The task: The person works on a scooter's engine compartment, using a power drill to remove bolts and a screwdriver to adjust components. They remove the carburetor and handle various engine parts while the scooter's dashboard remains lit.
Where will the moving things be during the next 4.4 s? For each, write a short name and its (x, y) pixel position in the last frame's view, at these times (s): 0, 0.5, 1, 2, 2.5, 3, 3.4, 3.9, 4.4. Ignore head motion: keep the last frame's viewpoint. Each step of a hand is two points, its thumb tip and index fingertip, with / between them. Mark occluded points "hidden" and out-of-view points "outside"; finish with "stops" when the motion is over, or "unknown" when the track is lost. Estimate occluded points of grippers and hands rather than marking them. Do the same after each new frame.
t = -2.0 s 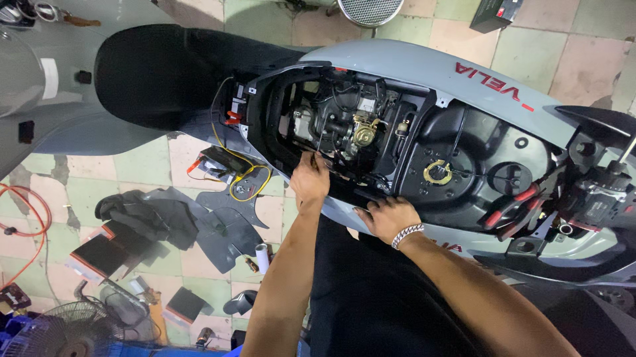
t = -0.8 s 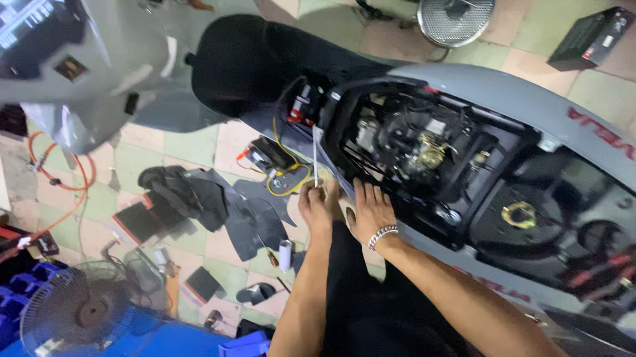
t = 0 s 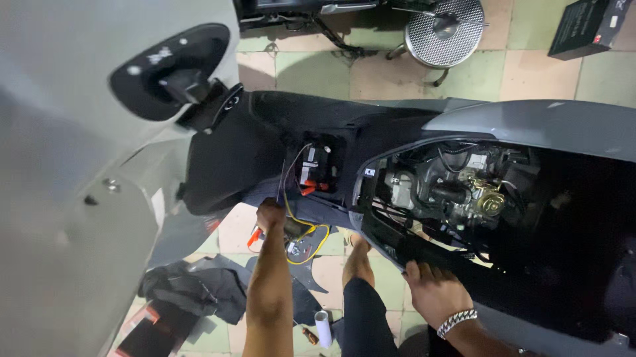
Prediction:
left hand: (278, 202)/(276, 204) (280, 198)/(279, 200) (302, 179)/(300, 155) (276, 15)/(242, 26) (293, 32)/(239, 14) (300, 30)/(251, 13) (302, 45)/(284, 36) (304, 227)/(314, 234) (184, 113)/(194, 131)
right hand: (409, 276)/(414, 267) (399, 273)/(405, 267) (402, 282)/(401, 253) (410, 335)/(410, 303) (413, 336)/(415, 307) (417, 337)/(421, 312) (421, 309)/(424, 288) (420, 317)/(421, 288) (427, 315)/(430, 287)

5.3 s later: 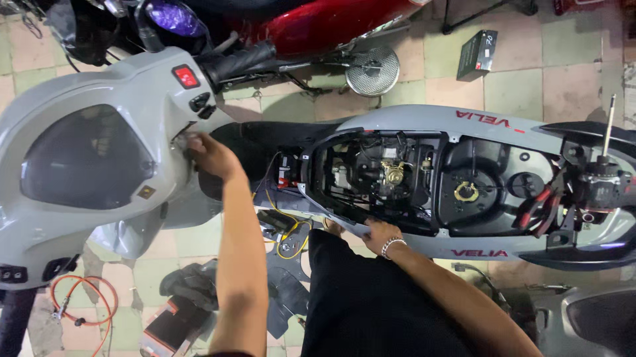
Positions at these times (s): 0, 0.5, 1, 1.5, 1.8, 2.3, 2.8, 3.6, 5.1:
ignition key with brown fob: (185, 142) (124, 142) stops
short dark rubber hose: hidden hidden hidden hidden (347, 163) (348, 175) (344, 224) (456, 304) (432, 303)
left hand: (197, 136)/(186, 142) (335, 161)/(331, 162) (332, 152)/(327, 153) (333, 150)/(325, 151) (350, 164)/(346, 159) (353, 175)/(348, 170) (353, 227)/(347, 221) (458, 305)/(456, 298) (429, 291)/(425, 283)
right hand: (364, 237)/(368, 227) (354, 232)/(365, 227) (347, 225)/(358, 221) (347, 229)/(358, 222) (348, 229)/(359, 222) (352, 228)/(359, 222) (384, 261)/(394, 241) (447, 316)/(453, 312) (440, 323)/(443, 315)

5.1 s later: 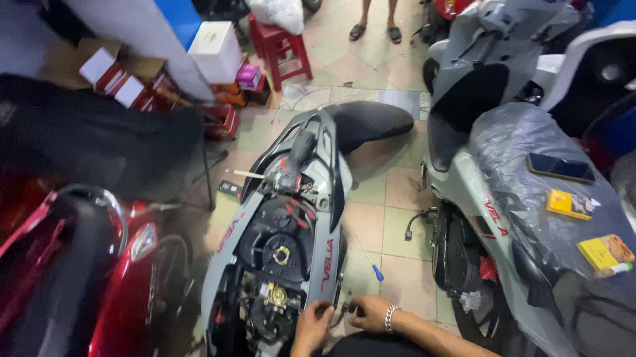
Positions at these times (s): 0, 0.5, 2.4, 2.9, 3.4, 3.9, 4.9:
black and red cordless drill: (290, 171) (290, 171) (324, 210) (302, 329) (300, 325) (307, 311) (307, 306)
short dark rubber hose: (341, 312) (356, 334) hidden hidden hidden hidden hidden
left hand: (332, 308)/(329, 305) (322, 325)/(318, 320) (263, 349)/(263, 348) (287, 319)/(296, 317) (285, 313)/(294, 312) (275, 324)/(281, 322) (273, 335)/(279, 335)
right hand: (352, 320)/(354, 309) (352, 341)/(352, 330) (312, 215)/(311, 201) (275, 344)/(278, 337) (272, 337)/(278, 331) (283, 324)/(284, 322) (282, 310)/(285, 318)

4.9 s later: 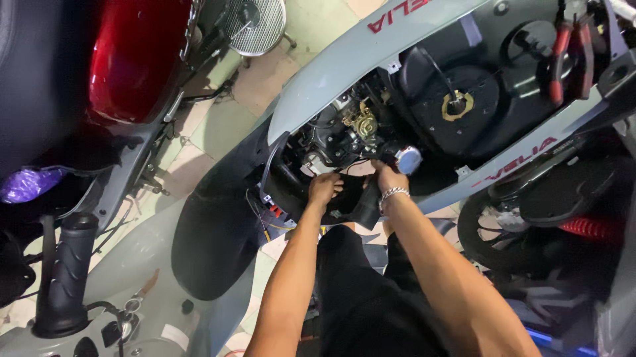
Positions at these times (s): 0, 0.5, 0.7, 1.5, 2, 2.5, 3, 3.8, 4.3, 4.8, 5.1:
black and red cordless drill: (396, 162) (387, 156) (393, 155) (402, 146) (394, 144) (395, 148) (395, 146) (390, 140) (391, 140) (395, 139) (393, 133)
left hand: (336, 176)/(340, 177) (342, 169)/(346, 171) (339, 163)/(343, 165) (362, 100)/(360, 99) (363, 100)/(359, 88) (361, 98)/(357, 89) (359, 97)/(356, 89) (357, 96)/(354, 90) stops
right hand: (373, 161)/(372, 170) (364, 165)/(371, 167) (366, 163)/(369, 167) (376, 156)/(379, 156) (369, 153)/(371, 155) (375, 161)/(376, 159) (365, 149)/(370, 145) (365, 150)/(368, 149) (366, 136)/(372, 142) (369, 145)/(374, 147) (367, 142)/(372, 139)

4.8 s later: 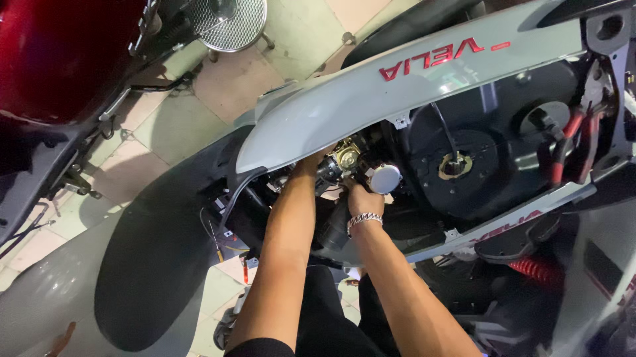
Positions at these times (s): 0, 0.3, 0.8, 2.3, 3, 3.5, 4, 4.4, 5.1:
black and red cordless drill: (378, 178) (377, 174) (433, 246) outside outside outside outside outside hidden
silver socket wrench with open end: hidden hidden outside hidden outside (480, 152) (609, 169) (313, 273) (239, 244)
left hand: (335, 119)/(333, 113) (334, 118)/(331, 114) (335, 131)/(333, 128) (553, 115)/(555, 105) outside (455, 145)/(447, 147) (573, 222)/(567, 206) (354, 292)/(356, 284) (241, 224)/(246, 225)
right hand: (349, 181)/(353, 181) (348, 179)/(352, 176) (413, 258)/(421, 231) outside outside outside (629, 183)/(584, 175) (432, 274)/(418, 255) (346, 224)/(341, 211)

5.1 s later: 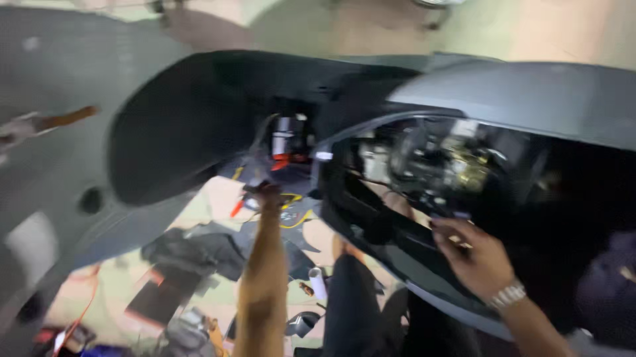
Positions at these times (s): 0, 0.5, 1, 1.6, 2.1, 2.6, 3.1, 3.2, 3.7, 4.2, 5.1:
left hand: (272, 173)/(275, 177) (394, 187)/(392, 179) (447, 141)/(447, 126) (458, 113)/(455, 107) (441, 138)/(437, 130) (446, 136)/(440, 138) (453, 132)/(446, 120) (453, 133)/(447, 122) (454, 134)/(457, 119) (465, 136)/(461, 120) (448, 130)/(442, 118)
right hand: (440, 237)/(439, 220) (446, 172)/(470, 161) (462, 160)/(485, 153) (454, 156)/(477, 147) (453, 159)/(476, 152) (459, 158)/(486, 146) (463, 156)/(484, 149) (458, 165)/(475, 157) (424, 234)/(441, 200) (425, 272)/(435, 273) (427, 272)/(439, 277)

